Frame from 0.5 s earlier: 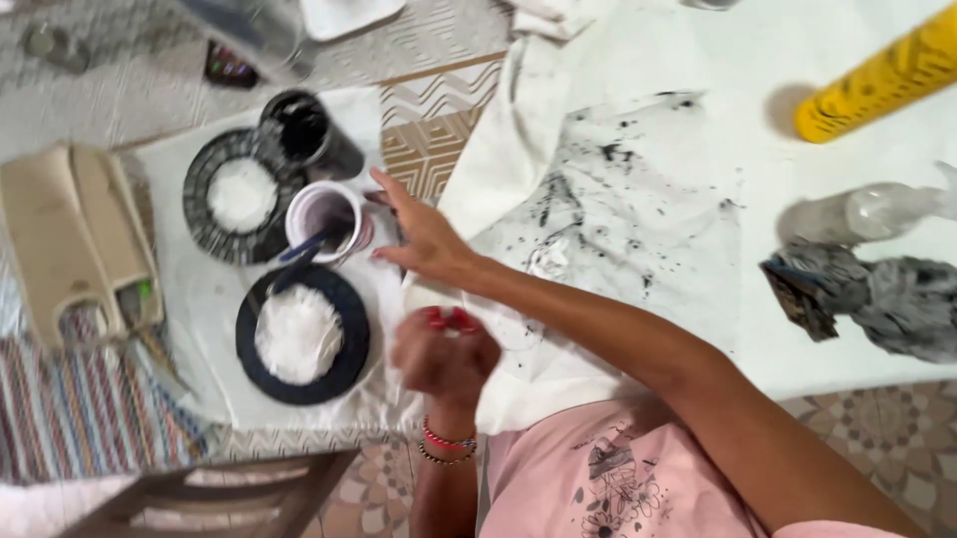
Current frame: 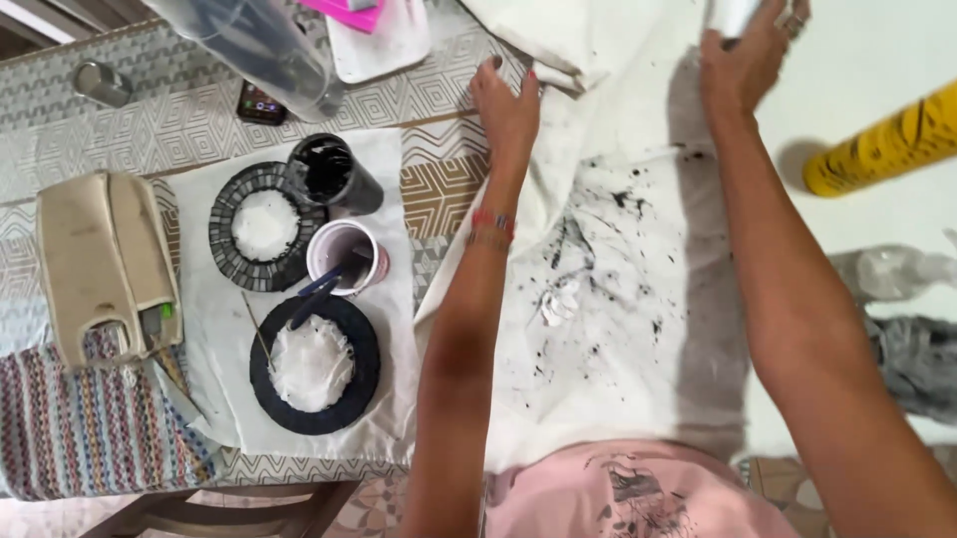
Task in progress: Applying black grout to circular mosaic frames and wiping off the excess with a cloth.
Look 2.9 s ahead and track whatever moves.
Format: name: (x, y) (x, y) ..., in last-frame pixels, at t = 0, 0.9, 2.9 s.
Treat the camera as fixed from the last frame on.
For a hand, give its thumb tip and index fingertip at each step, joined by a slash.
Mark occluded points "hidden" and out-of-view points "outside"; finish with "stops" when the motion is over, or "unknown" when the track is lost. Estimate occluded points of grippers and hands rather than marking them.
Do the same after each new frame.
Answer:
yellow bottle with black cap: (890, 145) (890, 145) (466, 29)
clear spray bottle: (890, 273) (890, 273) (508, 6)
white paper roll: (733, 15) (489, 19) (489, 19)
off-white cloth: (561, 75) (604, 17) (538, 150)
left hand: (529, 74)/(496, 59) (581, 69)/(578, 39) (496, 41)/outside
right hand: (719, 31)/outside (467, 154)/(487, 89) (483, 7)/outside

